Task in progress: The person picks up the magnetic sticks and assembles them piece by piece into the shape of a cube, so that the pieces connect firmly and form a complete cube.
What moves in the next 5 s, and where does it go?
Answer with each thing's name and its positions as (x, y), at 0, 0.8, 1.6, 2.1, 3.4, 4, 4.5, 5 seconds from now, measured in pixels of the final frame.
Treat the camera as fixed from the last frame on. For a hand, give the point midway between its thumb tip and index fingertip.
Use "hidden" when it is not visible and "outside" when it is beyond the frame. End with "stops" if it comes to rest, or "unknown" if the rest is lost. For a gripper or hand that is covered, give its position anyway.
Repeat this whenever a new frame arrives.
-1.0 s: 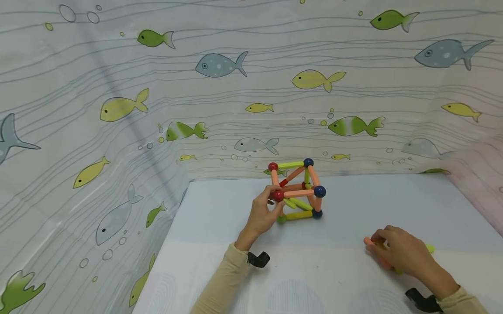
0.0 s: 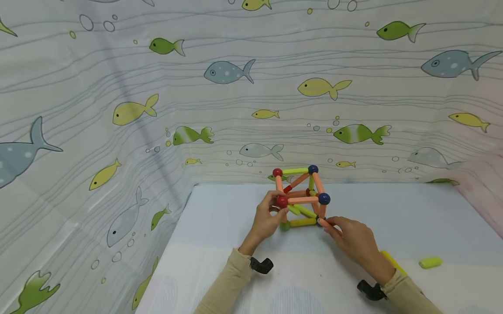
long orange magnetic stick: (329, 228) (311, 220) (309, 222) (309, 226) (311, 225) (308, 220) (304, 215) (303, 214)
right hand: (322, 227) (302, 218) (300, 221) (301, 225) (305, 221) (299, 219) (297, 215) (297, 214)

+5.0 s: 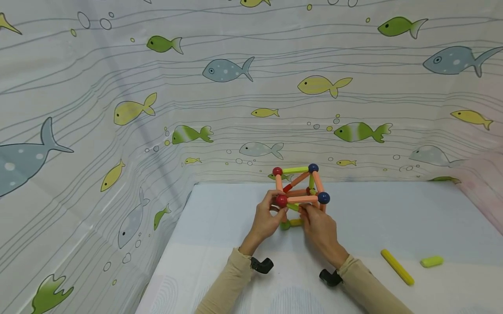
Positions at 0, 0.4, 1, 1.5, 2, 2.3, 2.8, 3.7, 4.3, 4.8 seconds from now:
long yellow magnetic stick: (398, 267) (398, 267) (398, 267) (398, 267) (398, 267) (398, 267) (398, 267) (398, 267) (398, 268) (366, 219)
right hand: (297, 213) (296, 214) (297, 214) (304, 216) (303, 216) (302, 216) (298, 213) (357, 232) (377, 247) (366, 210)

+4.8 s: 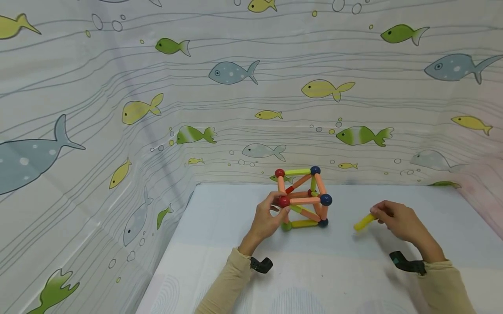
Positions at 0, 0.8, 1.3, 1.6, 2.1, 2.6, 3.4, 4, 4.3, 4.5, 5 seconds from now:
long yellow magnetic stick: (367, 221) (322, 182) (295, 185) stops
short lime magnetic stick: (432, 264) (432, 264) (432, 264) (432, 264) (432, 264) (432, 264) (432, 264) (423, 264) (418, 256) (391, 233) (339, 208)
right hand: (368, 212) (328, 173) (298, 175) (295, 178) (293, 184) (309, 175) (418, 245) (413, 260) (406, 257) (384, 235) (334, 205)

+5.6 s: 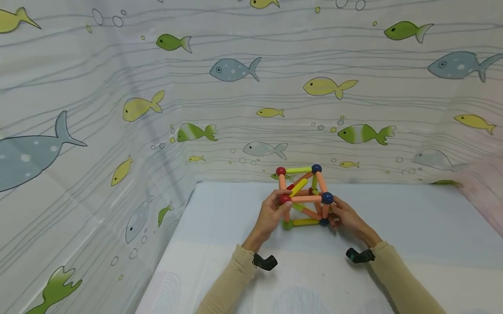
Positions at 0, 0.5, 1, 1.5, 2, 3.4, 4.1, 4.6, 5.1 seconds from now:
magnetic stick-and-ball cube frame: (305, 196) (310, 200) (324, 206) (322, 206) (318, 204) stops
long orange magnetic stick: (312, 215) (316, 217) (329, 227) (328, 225) (324, 223) stops
long yellow magnetic stick: (299, 188) (304, 190) (320, 196) (317, 196) (313, 193) stops
short lime magnetic stick: hidden hidden hidden hidden (352, 205) (327, 181) stops
short lime magnetic stick: (298, 207) (302, 209) (315, 217) (313, 216) (310, 213) stops
left hand: (288, 198) (292, 200) (304, 206) (303, 206) stops
right hand: (322, 202) (328, 208) (343, 219) (340, 216) (348, 204) (326, 175) (329, 175) (328, 179) (325, 183)

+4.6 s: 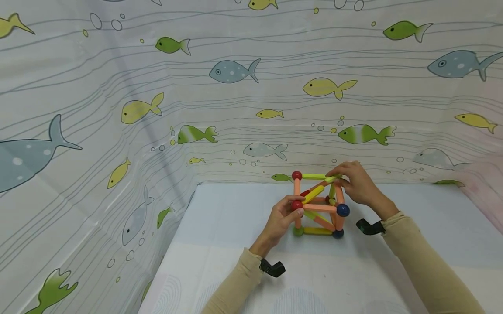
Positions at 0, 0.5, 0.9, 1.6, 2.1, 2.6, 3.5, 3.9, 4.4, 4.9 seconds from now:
right hand: (329, 180) (325, 184) (321, 186) (320, 188) (319, 188) (318, 189) (333, 186) stops

